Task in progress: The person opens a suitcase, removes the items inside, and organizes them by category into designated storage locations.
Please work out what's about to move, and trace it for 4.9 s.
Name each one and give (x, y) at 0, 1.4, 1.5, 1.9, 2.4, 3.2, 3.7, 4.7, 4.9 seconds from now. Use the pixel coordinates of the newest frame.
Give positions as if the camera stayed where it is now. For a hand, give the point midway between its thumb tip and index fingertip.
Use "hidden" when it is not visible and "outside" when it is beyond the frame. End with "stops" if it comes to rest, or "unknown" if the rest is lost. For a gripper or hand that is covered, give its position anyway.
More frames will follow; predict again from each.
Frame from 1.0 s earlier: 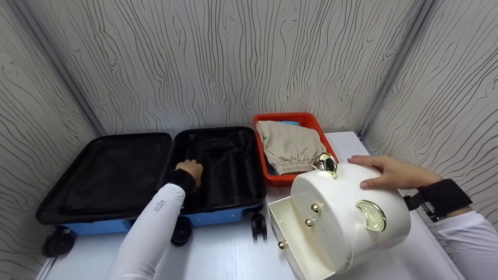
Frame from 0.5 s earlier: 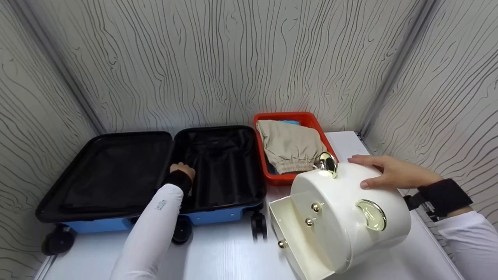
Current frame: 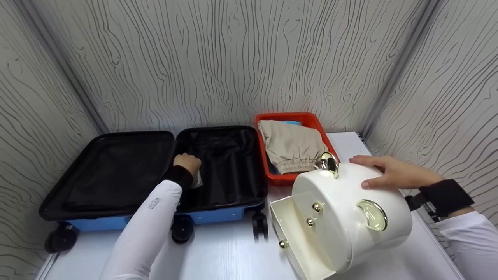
small white packet: (197, 180) (301, 235) (303, 237) (307, 240) (307, 241) (300, 237) (300, 237) hidden hidden
left hand: (200, 182) (294, 242) (296, 243) (301, 246) (301, 245) (295, 228) (280, 254) (302, 245) (304, 244)

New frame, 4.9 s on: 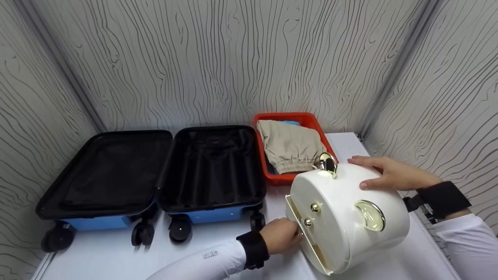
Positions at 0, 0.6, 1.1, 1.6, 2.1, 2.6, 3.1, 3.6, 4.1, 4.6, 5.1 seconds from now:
cream cosmetic organizer with gold handles: (349, 218) (349, 218) (349, 218) (350, 217) (352, 220) (360, 224) (372, 222) (382, 213) (396, 203) (393, 185) (374, 158)
left hand: (302, 244) (306, 240) (307, 223) (317, 193) (320, 198) (337, 211) (344, 216) (286, 207) (262, 208) stops
right hand: (360, 180) (360, 180) (360, 181) (360, 180) (352, 167) (340, 184) (362, 192) (378, 188) (399, 185) (397, 163) (380, 137)

